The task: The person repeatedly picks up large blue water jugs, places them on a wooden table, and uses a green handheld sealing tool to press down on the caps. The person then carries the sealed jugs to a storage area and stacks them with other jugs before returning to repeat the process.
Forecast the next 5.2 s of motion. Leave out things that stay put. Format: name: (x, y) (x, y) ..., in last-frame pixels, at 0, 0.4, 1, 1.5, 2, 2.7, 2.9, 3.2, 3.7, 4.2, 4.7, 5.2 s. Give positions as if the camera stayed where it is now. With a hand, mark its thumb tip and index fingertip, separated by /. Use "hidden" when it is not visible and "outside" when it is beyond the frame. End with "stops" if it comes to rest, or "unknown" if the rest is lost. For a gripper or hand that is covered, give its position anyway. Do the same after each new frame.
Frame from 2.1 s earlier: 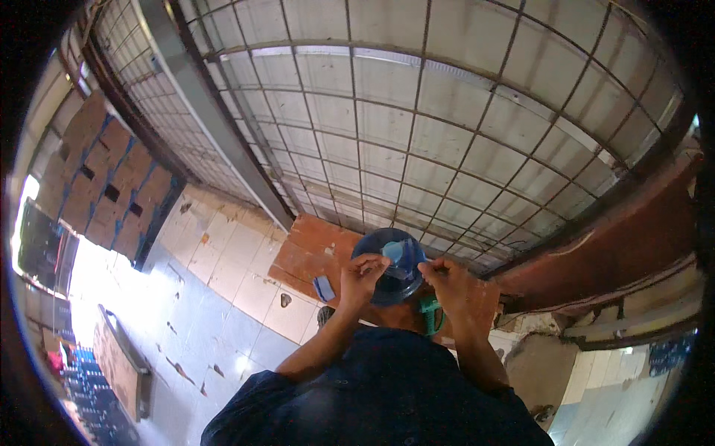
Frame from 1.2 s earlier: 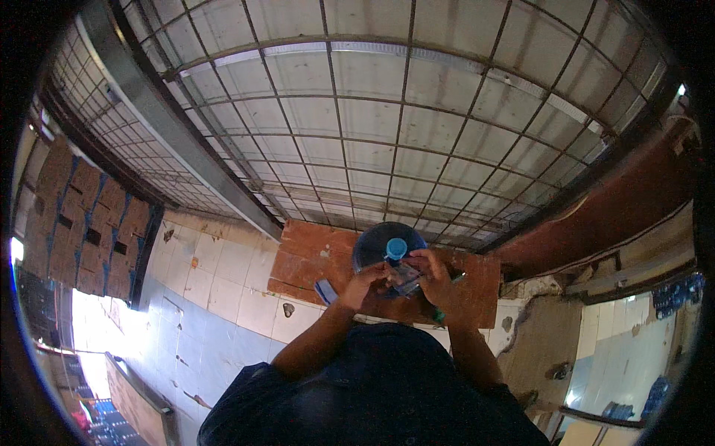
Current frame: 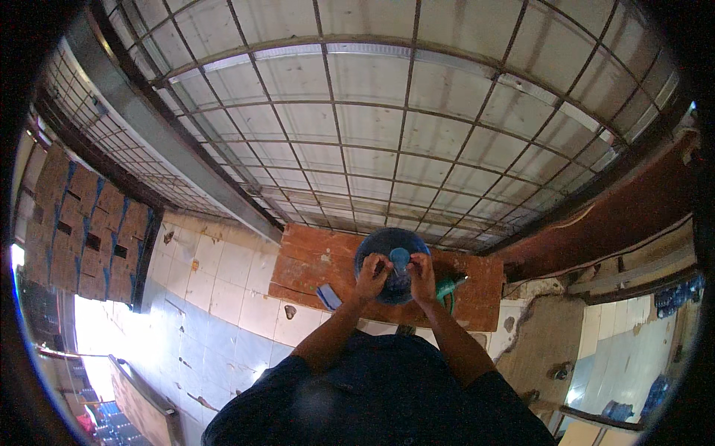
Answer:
green heat gun: (448, 290) (448, 290) (448, 290) (448, 290) (448, 290) (476, 313) (499, 336) (505, 342) (507, 324) (527, 312) (522, 319) (490, 299)
left hand: (391, 266)/(387, 265) (393, 259)/(386, 261) (397, 266)/(386, 242) (412, 261)/(394, 243) (412, 262)/(397, 247) (412, 264)/(392, 240) (399, 271)/(382, 253) (452, 346)/(459, 338) (482, 351)/(489, 343) (464, 334)/(468, 304) (393, 268)/(401, 242) (394, 269)/(399, 229)
right hand: (411, 263)/(413, 258) (410, 256)/(406, 250) (427, 268)/(424, 265) (466, 341)/(461, 341) (431, 312)/(440, 307) (464, 320)/(466, 317) (488, 347)/(488, 342) (514, 359)/(492, 346) (522, 328)/(488, 328) (535, 321)/(513, 314) (514, 330)/(511, 326) (485, 307)/(482, 309)

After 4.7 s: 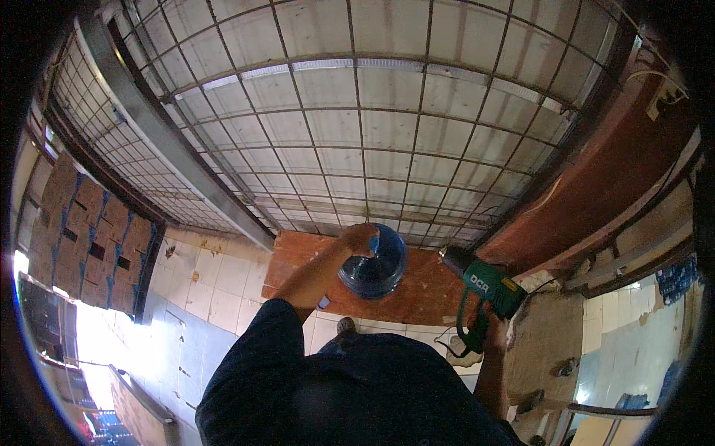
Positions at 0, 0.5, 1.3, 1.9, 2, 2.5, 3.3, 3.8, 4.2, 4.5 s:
green heat gun: (487, 285) (455, 272) (421, 274) (374, 303) (365, 304) (331, 296) (292, 236) (343, 187) (390, 184) (423, 210)
left hand: (369, 257)/(376, 234) (368, 255)/(372, 219) (334, 276)/(333, 274) (364, 299)/(376, 304) (355, 298)/(369, 302) (338, 288)/(351, 298) (305, 236)/(322, 245) (327, 205)/(337, 210) (343, 224)/(354, 223) (337, 242)/(348, 238)
right hand: (486, 303)/(485, 302) (457, 285)/(455, 288) (423, 295)/(422, 289) (384, 329)/(387, 301) (379, 329)/(382, 305) (350, 321)/(356, 296) (303, 261)/(321, 264) (345, 183)/(357, 200) (402, 170)/(404, 191) (448, 211)/(433, 223)

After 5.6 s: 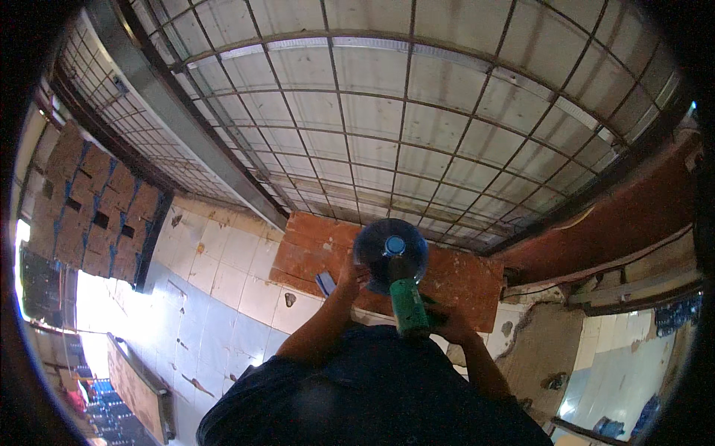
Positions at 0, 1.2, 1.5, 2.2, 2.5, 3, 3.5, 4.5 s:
green heat gun: (408, 303) (381, 205) (410, 225) (465, 243) (484, 253) (479, 251) (471, 266) (445, 287)
left hand: (351, 251)/(366, 261) (343, 212)/(360, 219) (348, 214)/(364, 215) (377, 215)/(375, 217) (418, 208)/(403, 194) (331, 224)/(342, 218) (362, 244)/(364, 238) (406, 251)/(393, 239)
right hand: (426, 330)/(426, 305) (399, 207)/(406, 225) (422, 230)/(427, 243) (487, 248)/(469, 261) (510, 264)/(490, 269) (499, 269)/(480, 269) (492, 283)/(474, 279) (436, 284)/(447, 282)

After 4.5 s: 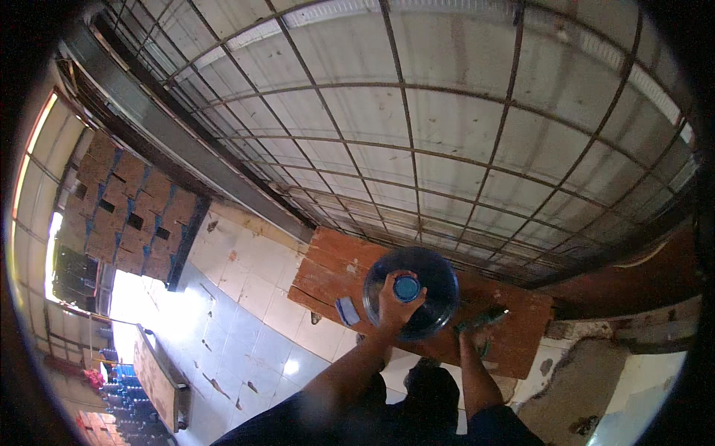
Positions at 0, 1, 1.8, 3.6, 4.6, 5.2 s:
large blue water jug: (411, 293) (408, 283) (421, 349) hidden outside outside
left hand: (425, 291)/(409, 275) (391, 248)/(395, 248) (413, 293)/(418, 292) unknown
right hand: (470, 319)/(484, 318) (389, 280)/(409, 275) (446, 424)/(441, 409) unknown

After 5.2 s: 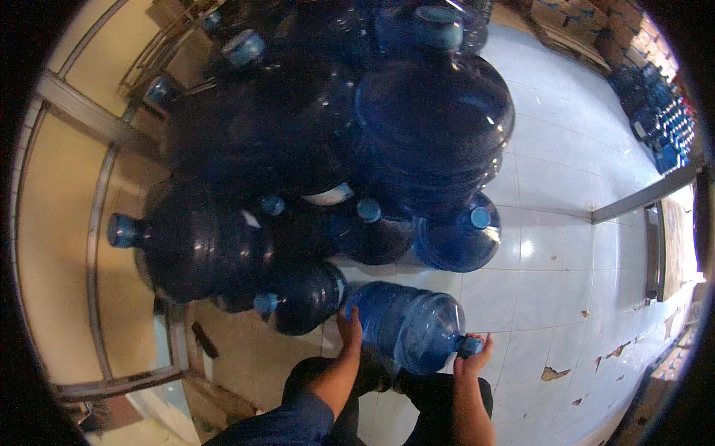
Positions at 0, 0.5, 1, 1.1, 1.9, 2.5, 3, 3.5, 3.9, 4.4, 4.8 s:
large blue water jug: (407, 328) (359, 315) (328, 323) (328, 340) outside outside hidden hidden hidden hidden hidden
left hand: (351, 309)/(343, 312) (346, 314)/(330, 319) (363, 319)/(342, 306) (364, 336)/(353, 322) outside outside outside outside (131, 438)/(136, 439) (121, 417)/(123, 417) (113, 401)/(118, 404)
right hand: (489, 335)/(479, 338) (386, 327)/(392, 325) (358, 302)/(372, 301) (368, 314)/(385, 305) (464, 445)/(459, 438) outside outside (133, 431)/(135, 427) (148, 428)/(154, 428) (103, 357)/(104, 358) (70, 318)/(71, 317)

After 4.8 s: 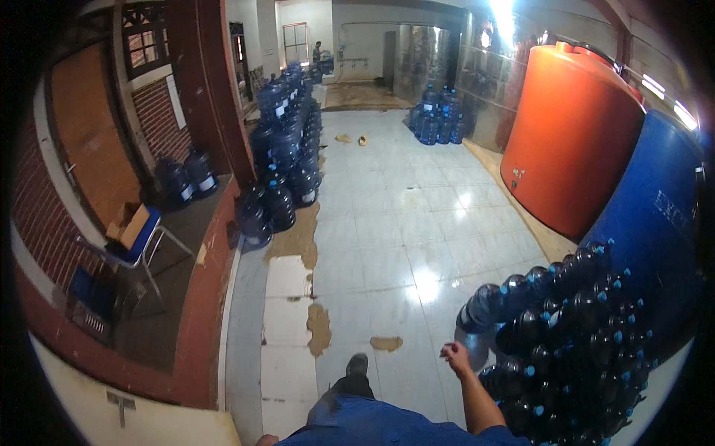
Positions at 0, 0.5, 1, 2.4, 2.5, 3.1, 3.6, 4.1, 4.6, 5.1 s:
left hand: (280, 428)/(280, 433) (368, 224)/(364, 226) (343, 247)/(341, 253) (414, 150)/(414, 154) (417, 145)/(416, 149) (444, 106)/(444, 108) (442, 116)/(442, 119) (441, 124)/(442, 126) (441, 118)/(444, 120) (441, 100)/(444, 102)
right hand: (445, 348)/(444, 346) (445, 351)/(444, 359) (464, 205)/(465, 206) (473, 133)/(472, 134) (474, 138)/(473, 140) (472, 125)/(473, 127) (452, 97)/(452, 98) (452, 93)/(451, 94) (455, 94)/(455, 95) (460, 73)/(458, 75)

